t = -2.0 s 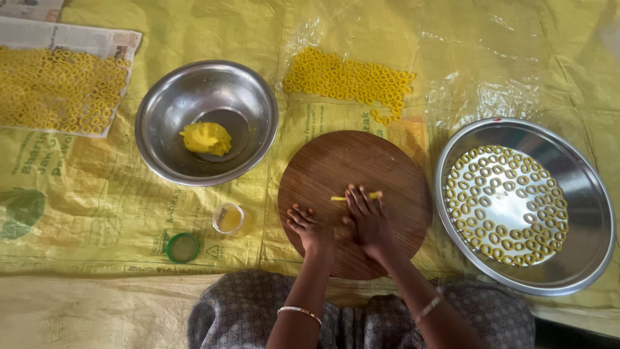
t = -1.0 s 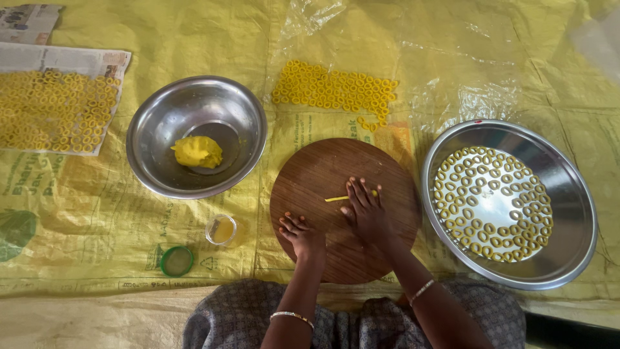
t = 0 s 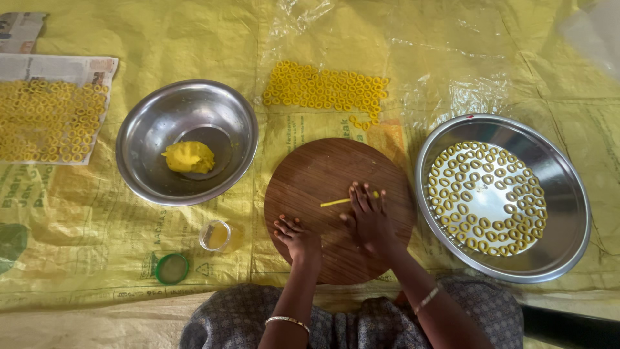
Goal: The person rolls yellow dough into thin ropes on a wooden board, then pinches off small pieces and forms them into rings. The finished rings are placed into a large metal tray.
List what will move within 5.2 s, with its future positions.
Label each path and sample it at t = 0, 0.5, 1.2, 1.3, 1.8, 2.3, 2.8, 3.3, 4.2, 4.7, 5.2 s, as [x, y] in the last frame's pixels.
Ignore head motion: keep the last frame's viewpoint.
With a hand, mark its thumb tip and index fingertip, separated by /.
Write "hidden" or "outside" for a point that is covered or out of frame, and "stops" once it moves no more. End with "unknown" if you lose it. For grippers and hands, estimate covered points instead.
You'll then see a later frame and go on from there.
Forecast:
yellow dough rope: [350, 200] [354, 202] [354, 196] [356, 198] [359, 209] [361, 212] [362, 210] [362, 202] stops
right hand: [345, 216]/[353, 190] [351, 218]/[362, 192] [350, 204]/[362, 177] [353, 213]/[365, 187] [366, 230]/[370, 205] [365, 237]/[373, 209] [366, 235]/[376, 206] [367, 227]/[379, 198] [370, 209]/[382, 180] [372, 208]/[387, 178] [375, 214]/[391, 183]

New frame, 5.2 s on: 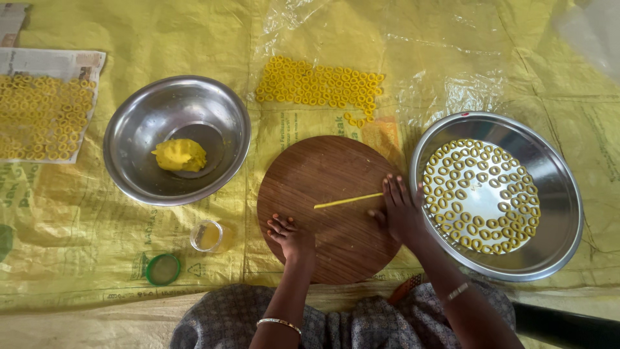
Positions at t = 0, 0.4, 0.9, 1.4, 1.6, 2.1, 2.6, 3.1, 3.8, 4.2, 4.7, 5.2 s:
yellow dough rope: [358, 198] [359, 200] [358, 195] [365, 193] [361, 198] [363, 197] [365, 196] [369, 196] [380, 197] [381, 196] [383, 194] [377, 194]
small yellow dough ring: hidden hidden hidden hidden hidden hidden hidden hidden [341, 201] [343, 201] [343, 203] [314, 206]
left hand: [299, 253]/[287, 215] [299, 254]/[287, 216] [300, 252]/[286, 216] [297, 231]/[285, 209] [302, 216]/[299, 205] [322, 202]/[327, 193] [333, 195]/[331, 196] [334, 190]/[330, 193] [337, 195]/[336, 194] [341, 196]/[340, 195] [335, 203]/[336, 187] [313, 200]/[312, 198]
right hand: [371, 211]/[387, 181] [375, 233]/[392, 198] [384, 215]/[392, 188] [375, 209]/[368, 201] [372, 205]/[363, 199] [351, 211]/[344, 210] [342, 212]/[342, 202] [352, 200]/[345, 197] [352, 200]/[347, 196] [353, 201]/[348, 194] [346, 208]/[345, 200] [351, 209]/[342, 196]

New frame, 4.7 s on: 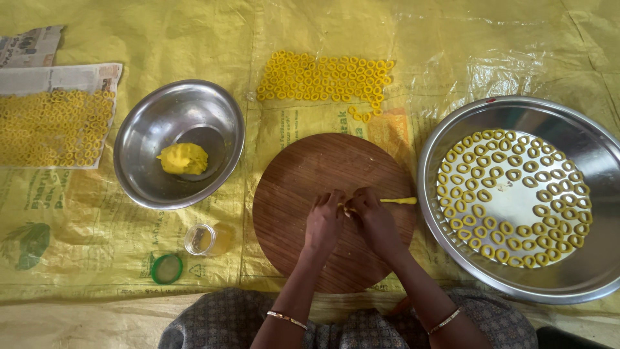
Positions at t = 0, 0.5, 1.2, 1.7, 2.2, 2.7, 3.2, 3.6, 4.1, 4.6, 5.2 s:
yellow dough rope: [391, 201] [387, 200] [392, 200] [386, 200] [386, 202] [393, 199] [406, 200] [408, 201] [412, 201] stops
small yellow dough ring: [347, 208] [320, 210] stops
small yellow dough ring: hidden hidden hidden hidden hidden hidden [378, 201] [377, 203] [381, 201] [371, 200] [358, 199]
left hand: [340, 208]/[340, 192] [319, 204]/[319, 201] [307, 209]/[313, 195] [334, 204]/[339, 188] [353, 213]/[355, 201] [366, 193]/[367, 199] [373, 191]/[375, 195] [378, 196]/[378, 197] [381, 202]/[378, 196] [369, 200]/[370, 192] [356, 197]/[356, 189]
right hand: [350, 214]/[348, 206] [358, 214]/[348, 201] [364, 208]/[359, 200] [364, 211]/[355, 197] [380, 207]/[374, 200] [380, 214]/[380, 207] [388, 203]/[387, 198] [388, 203]/[389, 199] [396, 204]/[392, 192] [387, 209]/[383, 197] [366, 206]/[366, 201]

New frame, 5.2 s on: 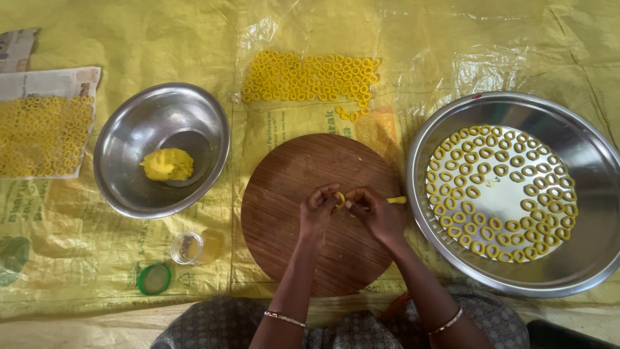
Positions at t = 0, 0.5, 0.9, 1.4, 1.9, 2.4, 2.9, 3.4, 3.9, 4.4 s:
small yellow dough ring: [339, 199] [347, 203] [348, 200] [350, 200] [391, 178] [515, 185] hidden hidden hidden hidden
left hand: [337, 196]/[337, 188] [341, 196]/[343, 194] [338, 195]/[342, 194] [345, 198]/[346, 190] [370, 204]/[376, 202] [429, 227]/[419, 219] [431, 238]/[422, 241] [370, 260]/[362, 255] [344, 250]/[342, 248] [346, 251]/[342, 248]
right hand: [347, 205]/[347, 200] [355, 199]/[351, 194] [355, 200]/[352, 192] [357, 196]/[352, 192] [397, 182]/[396, 174] [509, 182]/[514, 178] [506, 183]/[510, 181] [513, 183]/[509, 182] [351, 203]/[339, 193] [310, 215]/[305, 205]

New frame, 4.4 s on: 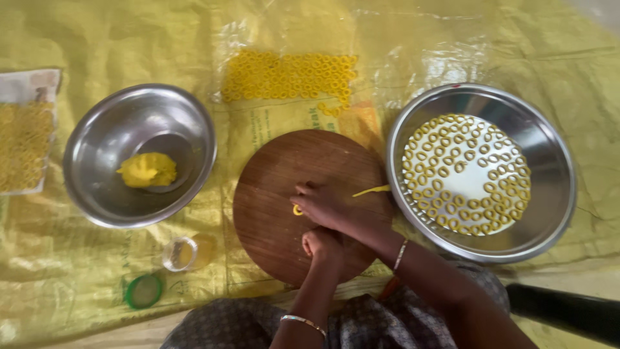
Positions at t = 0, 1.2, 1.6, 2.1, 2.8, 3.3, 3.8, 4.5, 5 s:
yellow dough rope: [372, 191] [372, 191] [372, 191] [372, 191] [354, 191] [313, 199] [304, 205] [315, 205] [322, 209]
left hand: [332, 243]/[327, 240] [331, 239]/[328, 237] [332, 242]/[328, 238] [334, 242]/[330, 240] [335, 240]/[329, 231] [288, 239]/[268, 215] [296, 249]/[273, 221] stops
right hand: [298, 210]/[292, 200] [470, 180]/[472, 181] [474, 179]/[473, 178] [427, 176]/[425, 165] [359, 193]/[360, 186] [342, 224]/[318, 196] [316, 206]/[311, 192] [317, 225]/[319, 195] [320, 239]/[324, 206]

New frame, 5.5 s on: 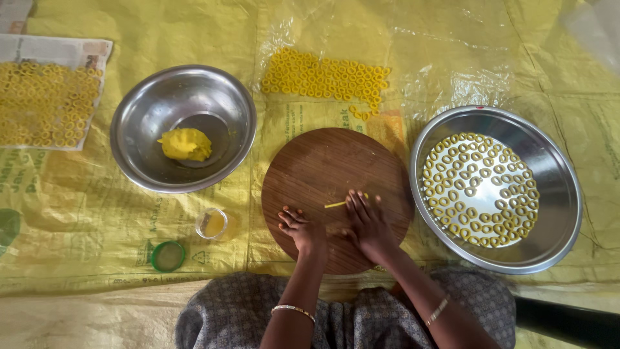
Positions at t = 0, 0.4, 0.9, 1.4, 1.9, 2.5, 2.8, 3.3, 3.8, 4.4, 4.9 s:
yellow dough rope: [346, 202] [342, 193] [343, 192] [346, 195] [350, 198] [352, 201] [351, 195] [353, 193] [354, 193] [356, 193] [359, 192]
right hand: [342, 232]/[349, 199] [335, 210]/[346, 179] [337, 209]/[350, 179] [344, 217]/[354, 186] [353, 222]/[361, 192] [358, 223]/[366, 193] [357, 214]/[367, 185] [357, 204]/[369, 175] [361, 202]/[374, 174] [364, 201]/[380, 172] [372, 200]/[386, 172]

